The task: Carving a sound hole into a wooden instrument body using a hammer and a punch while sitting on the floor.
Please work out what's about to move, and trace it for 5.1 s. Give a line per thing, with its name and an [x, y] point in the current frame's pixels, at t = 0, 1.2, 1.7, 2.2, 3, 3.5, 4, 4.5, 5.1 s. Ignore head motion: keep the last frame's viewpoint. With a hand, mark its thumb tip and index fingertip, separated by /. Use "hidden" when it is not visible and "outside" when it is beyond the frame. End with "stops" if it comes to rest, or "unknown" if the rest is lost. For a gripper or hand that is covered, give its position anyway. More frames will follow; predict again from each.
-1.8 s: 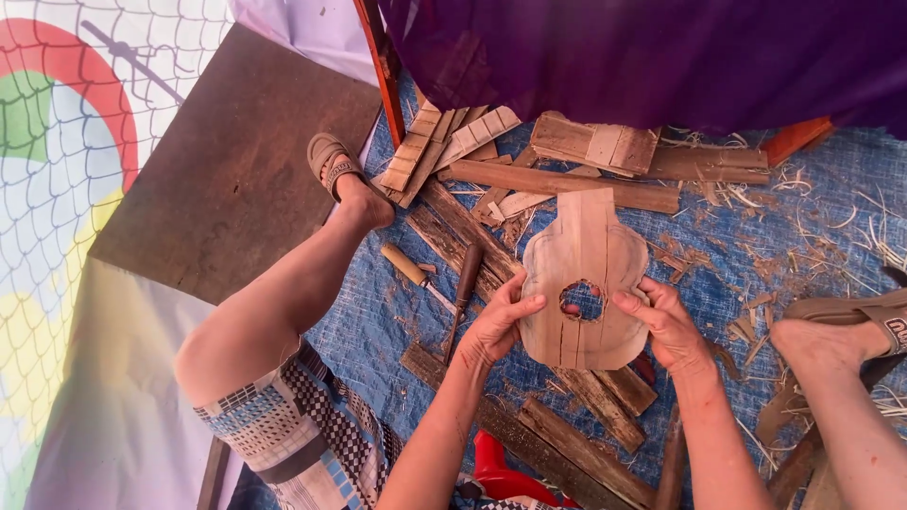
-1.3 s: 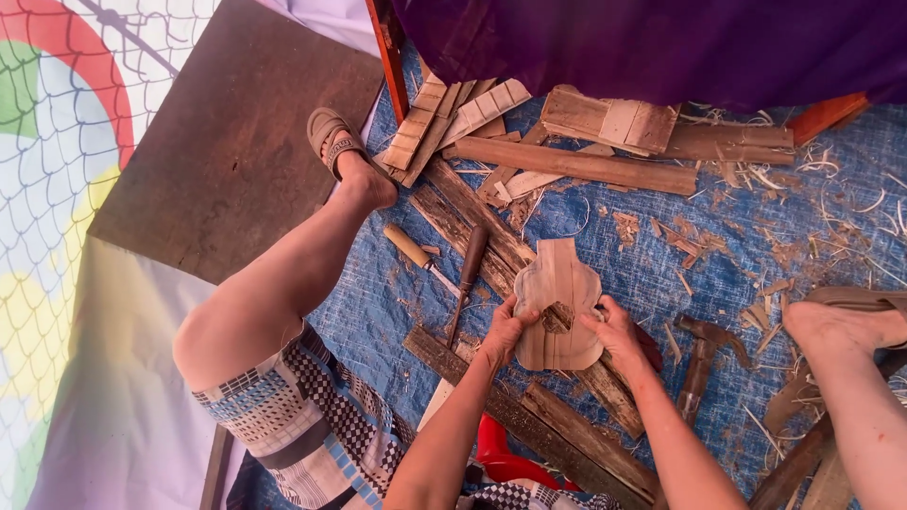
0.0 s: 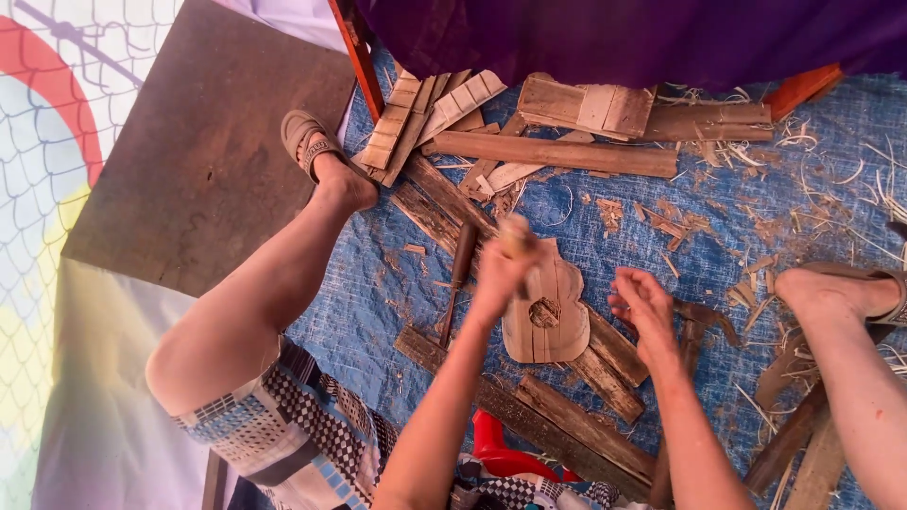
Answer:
yellow-handled chisel: [517, 249] [614, 300] stops
dark-handled punch: [458, 279] [458, 279] [458, 279] [458, 279] [458, 279] [458, 279] [458, 279] [458, 279] [467, 250]
left hand: [549, 248]/[539, 249] [520, 330]/[511, 330] [522, 337]/[513, 336] [528, 323]/[513, 323] [533, 327]/[521, 319] [538, 330]/[519, 319] [538, 329]/[521, 319] [493, 311]/[478, 312] [502, 247]/[479, 232]
right hand: [619, 278]/[620, 272] [568, 320]/[586, 298] [533, 324]/[528, 303] [539, 313]/[534, 303] [532, 307]/[533, 306] [542, 302]/[537, 305] [531, 315]/[530, 313] [552, 317]/[546, 306] [586, 316]/[585, 311]

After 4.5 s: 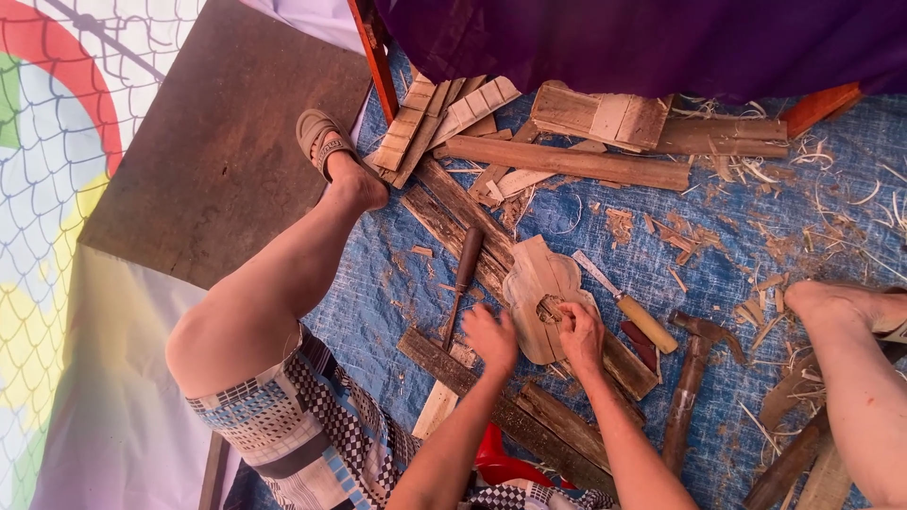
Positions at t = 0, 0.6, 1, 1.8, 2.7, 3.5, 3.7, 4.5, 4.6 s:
dark-handled punch: [462, 283] [483, 247] [541, 264] [577, 296] [584, 301] [581, 302] [581, 302] [583, 293] [580, 294]
left hand: [506, 311]/[491, 311] [517, 246]/[496, 230] [569, 253]/[550, 236] [525, 328]/[512, 323] [523, 324]/[513, 318] [523, 324]/[513, 319] [523, 323]/[513, 318] [594, 306]/[609, 242] [596, 310]/[609, 276]
right hand: [565, 319]/[559, 308] [599, 319]/[598, 314] [597, 287]/[597, 280] [598, 289]/[606, 276] [604, 293]/[612, 282] [597, 295]/[602, 283] [598, 294]/[603, 283] [628, 287]/[648, 248] [685, 301]/[725, 297]

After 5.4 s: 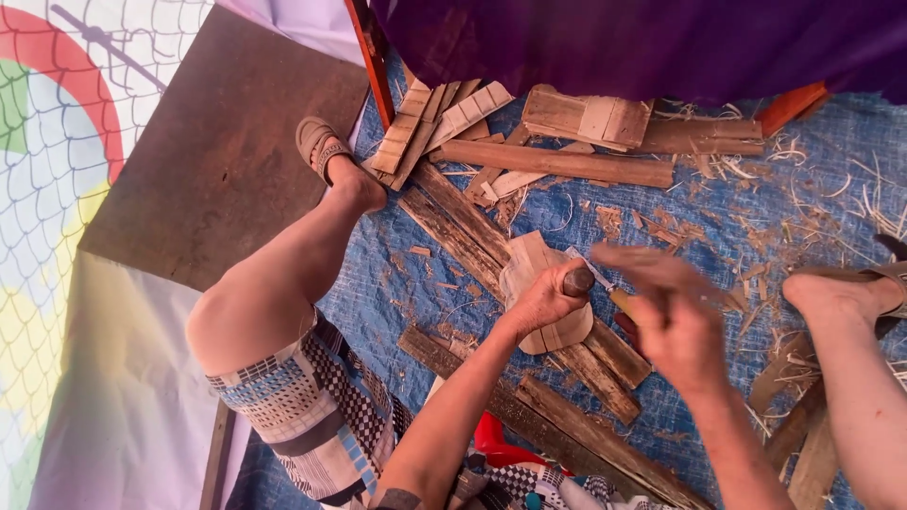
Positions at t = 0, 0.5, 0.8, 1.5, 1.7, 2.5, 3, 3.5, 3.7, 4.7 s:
dark-handled punch: [571, 286] [568, 290] [559, 286] [501, 258] [521, 264] [558, 281] [563, 287] [526, 270] [462, 261] [494, 344]
claw hammer: [680, 319] [658, 319] [694, 325] [601, 354] [600, 354] [600, 354] [647, 331] [646, 333] [640, 358] [612, 377]
left hand: [586, 302]/[588, 286] [588, 308]/[587, 283] [579, 299]/[578, 285] [523, 235]/[512, 240] [550, 253]/[536, 253] [580, 292]/[575, 281] [585, 296]/[580, 288] [550, 266]/[541, 264] [485, 250]/[482, 254] [515, 319]/[509, 313]
right hand: [632, 286]/[639, 287] [619, 300]/[630, 288] [665, 291]/[669, 305] [576, 341]/[589, 336] [573, 340]/[587, 336] [572, 339]/[588, 336] [601, 297]/[617, 307] [626, 281]/[623, 303] [620, 310]/[626, 322] [585, 358]/[605, 379]

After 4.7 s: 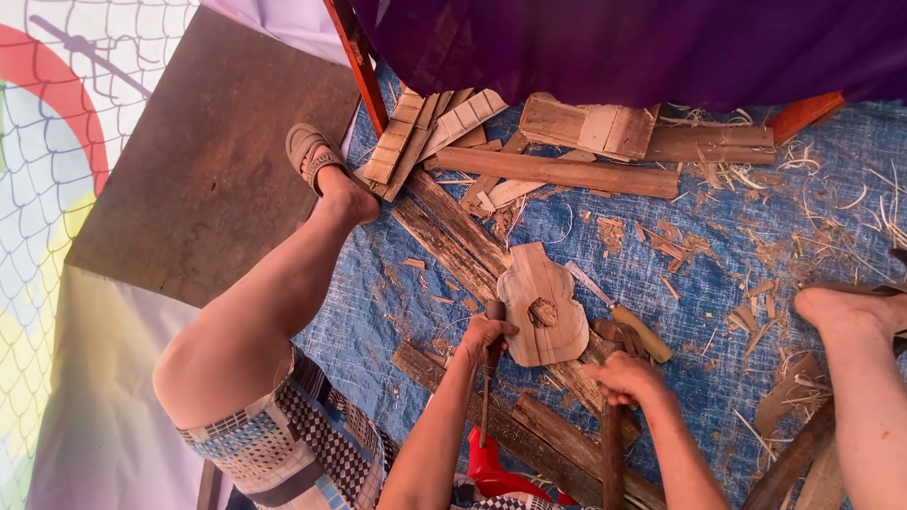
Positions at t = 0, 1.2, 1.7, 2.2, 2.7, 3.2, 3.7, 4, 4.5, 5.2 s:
guitar-shaped wooden piece: [541, 306] [538, 302] [543, 301] [543, 301] [543, 301] [545, 289] stops
dark-handled punch: [492, 357] [491, 359] [484, 303] [543, 273] [528, 272] [539, 268] [547, 252] [522, 243] [537, 254] [553, 263]
left hand: [514, 331]/[508, 324] [516, 332]/[510, 329] [509, 298]/[500, 296] [565, 274]/[555, 266] [553, 267]/[543, 261] [569, 262]/[555, 259] [575, 256]/[543, 226] [536, 237]/[520, 211] [566, 250]/[548, 243] [578, 259]/[564, 249]
right hand: [586, 374]/[606, 396] [544, 306]/[543, 311] [580, 296]/[572, 290] [649, 348]/[649, 338] [556, 340]/[556, 348] [559, 336]/[569, 334] [542, 351]/[542, 322] [534, 363]/[532, 327] stops

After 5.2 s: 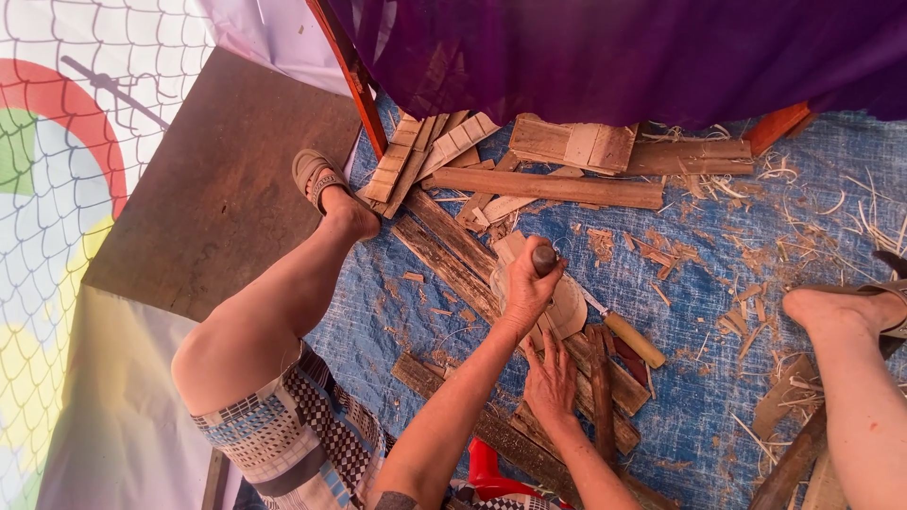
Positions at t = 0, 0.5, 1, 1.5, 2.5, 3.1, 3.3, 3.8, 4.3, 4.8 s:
guitar-shaped wooden piece: [541, 295] [537, 295] [535, 295] [533, 294] [509, 297] stops
dark-handled punch: [543, 266] [558, 257] [551, 266] [561, 273] [537, 269] [541, 268] [493, 262] [471, 296] [474, 321] [458, 326]
claw hammer: [601, 390] [601, 390] [601, 390] [601, 390] [642, 311] [609, 302] [632, 328] [642, 378] [628, 383] [610, 372]
left hand: [566, 262]/[552, 253] [589, 253]/[573, 243] [579, 266]/[567, 246] [585, 271]/[568, 269] [555, 263]/[546, 265] [560, 268]/[549, 261] [516, 248]/[506, 254] [485, 288]/[477, 286] [489, 297]/[481, 294] [466, 307]/[460, 303]
right hand: [533, 372]/[527, 340] [531, 371]/[529, 343] [531, 374]/[526, 343] [530, 372]/[525, 350] [614, 296]/[629, 305] [582, 293]/[602, 296] [626, 288]/[613, 303] [621, 366]/[625, 363] [609, 369]/[612, 367] [588, 361]/[594, 358]

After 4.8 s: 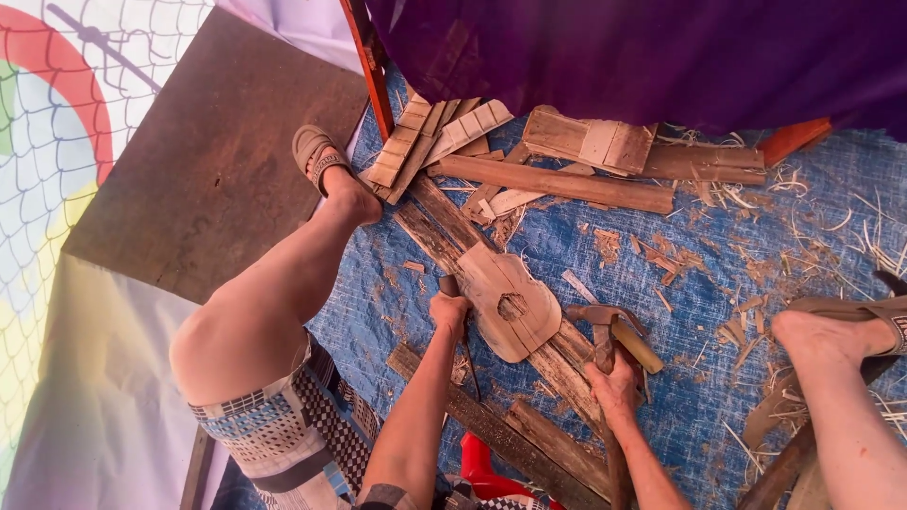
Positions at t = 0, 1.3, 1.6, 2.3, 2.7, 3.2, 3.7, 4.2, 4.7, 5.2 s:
dark-handled punch: [456, 323] [511, 271] [511, 270] [515, 269] [517, 268] [541, 270] [546, 276] [517, 269] [525, 272] [527, 270]
claw hammer: [608, 377] [600, 373] [599, 372] [601, 372] [600, 372] [633, 317] [623, 322] [648, 315] [640, 314] [638, 315]
left hand: [466, 304]/[459, 299] [542, 260]/[525, 269] [542, 258]/[527, 267] [546, 257]/[531, 265] [548, 258]/[532, 265] [572, 264]/[558, 265] [573, 277]/[559, 273] [549, 253]/[536, 259] [556, 257]/[542, 264] [558, 258]/[545, 263]
right hand: [588, 366]/[594, 363] [582, 368]/[587, 359] [581, 368]/[587, 362] [582, 367]/[588, 361] [582, 367]/[588, 363] [608, 298]/[613, 294] [609, 317]/[618, 293] [632, 312]/[639, 301] [628, 311]/[632, 303] [626, 311]/[631, 304]

